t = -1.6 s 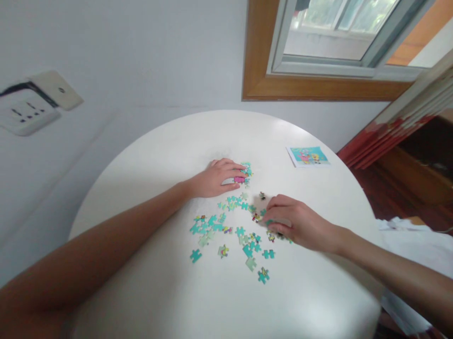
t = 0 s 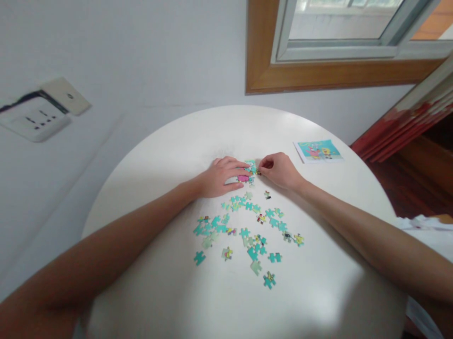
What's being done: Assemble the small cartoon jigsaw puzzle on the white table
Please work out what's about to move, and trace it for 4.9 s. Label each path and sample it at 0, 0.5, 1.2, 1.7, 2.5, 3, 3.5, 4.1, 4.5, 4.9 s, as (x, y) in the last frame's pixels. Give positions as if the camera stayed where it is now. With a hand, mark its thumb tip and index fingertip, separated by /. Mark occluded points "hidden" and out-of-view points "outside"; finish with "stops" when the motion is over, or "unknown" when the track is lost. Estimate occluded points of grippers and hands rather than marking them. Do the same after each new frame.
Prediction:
yellow and green puzzle piece: (299, 239) (299, 239) (299, 239) (301, 227) (304, 208) (263, 165) (262, 169) stops
right hand: (261, 169)/(259, 171) (263, 169)/(260, 172) (280, 194)/(280, 198) (305, 244)/(301, 246) (302, 212)/(303, 213) (264, 164)/(262, 166) (263, 167)/(259, 170) (271, 165)/(264, 166) (275, 168)/(261, 171) (275, 170)/(260, 172)

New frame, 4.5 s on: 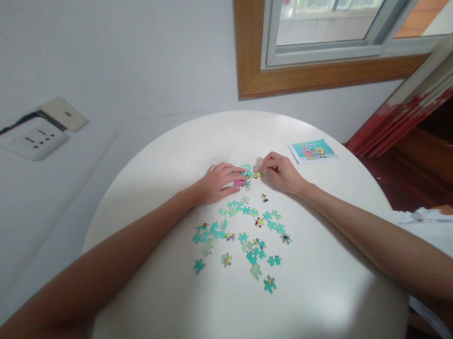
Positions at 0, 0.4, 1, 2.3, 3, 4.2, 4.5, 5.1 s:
red and yellow puzzle piece: (259, 221) (259, 221) (259, 221) (259, 221) (251, 212) (255, 177) stops
right hand: (271, 171)/(257, 174) (271, 172)/(256, 176) (270, 169)/(260, 170) (261, 212)/(265, 214) (258, 209)/(257, 213) (258, 178)/(255, 180) (258, 180)/(255, 182) (270, 176)/(254, 180)

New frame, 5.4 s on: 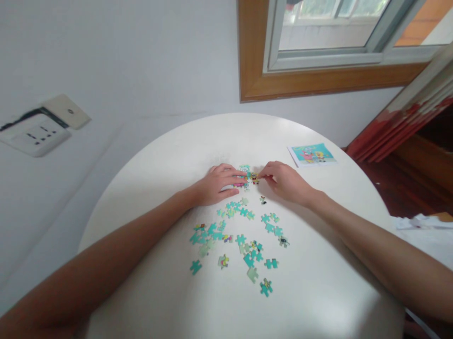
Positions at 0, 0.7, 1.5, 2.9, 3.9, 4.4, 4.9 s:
pale puzzle piece with black cartoon shoes: (263, 200) (262, 198) (256, 187) stops
left hand: (239, 192)/(248, 183) (238, 192)/(248, 183) (238, 192)/(248, 183) (238, 190)/(248, 179) (232, 174)/(237, 176) (235, 179)/(237, 181) (236, 179)/(236, 181)
right hand: (269, 178)/(257, 180) (266, 204)/(263, 200) (260, 188)/(258, 186) (281, 167)/(265, 169) (277, 170)/(267, 170) (276, 172)/(266, 172) (261, 189)/(252, 194)

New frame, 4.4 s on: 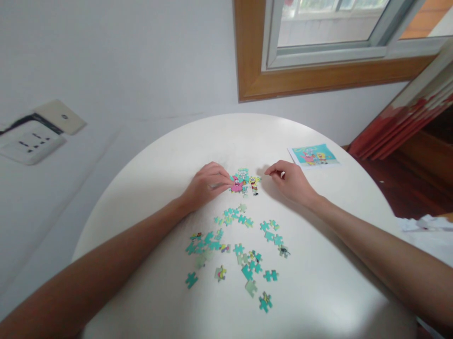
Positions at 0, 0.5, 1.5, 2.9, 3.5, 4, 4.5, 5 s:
teal puzzle piece with yellow and dark detail: (256, 256) (256, 256) (255, 256) (261, 184) (259, 186) stops
right hand: (275, 176)/(265, 176) (259, 196)/(251, 201) (260, 256)/(262, 265) (268, 181)/(258, 184) (268, 183)/(257, 186) (252, 195)/(242, 196) (198, 237)/(192, 231) (201, 235)/(191, 231)

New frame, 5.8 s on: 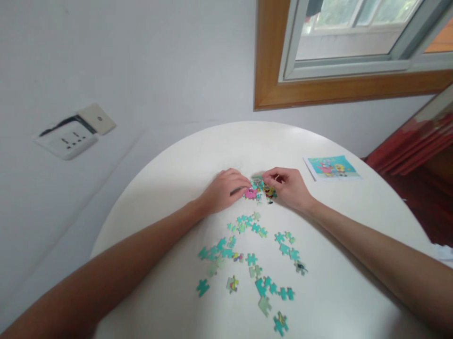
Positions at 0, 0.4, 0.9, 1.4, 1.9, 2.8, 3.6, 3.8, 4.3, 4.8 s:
teal puzzle piece with brown patch: (263, 179) (261, 182) (261, 182) (260, 186) (260, 187) stops
left hand: (247, 189)/(252, 190) (247, 189)/(253, 190) (249, 194)/(257, 192) (250, 199)/(258, 198) (249, 199)/(258, 198) (250, 200)/(260, 199) (250, 196)/(260, 191) (248, 190)/(258, 185) stops
right hand: (264, 180)/(261, 180) (264, 182)/(260, 183) (263, 183)/(260, 183) (262, 186)/(259, 189) (265, 190)/(263, 195) (274, 185)/(265, 192) (268, 195)/(258, 200) (247, 225)/(240, 228) (239, 234)/(245, 231) (241, 236)/(243, 231)

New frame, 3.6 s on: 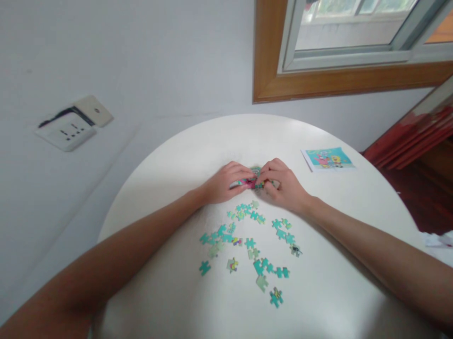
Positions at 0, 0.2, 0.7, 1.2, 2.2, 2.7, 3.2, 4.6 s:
pale green puzzle piece: (241, 215) hidden hidden hidden hidden hidden hidden (257, 173)
left hand: (248, 186)/(257, 181) (246, 180)/(255, 175) (247, 181)/(255, 177) (247, 181)/(254, 177) (242, 175)/(249, 174) (243, 175)/(248, 176) (242, 175)/(249, 176) (251, 182)/(251, 177)
right hand: (265, 185)/(255, 190) (245, 212)/(239, 215) (237, 221)/(243, 218) (239, 223)/(241, 219) (239, 228)/(243, 217) (238, 231)/(245, 219) (238, 233)/(242, 221) (257, 172)/(256, 169)

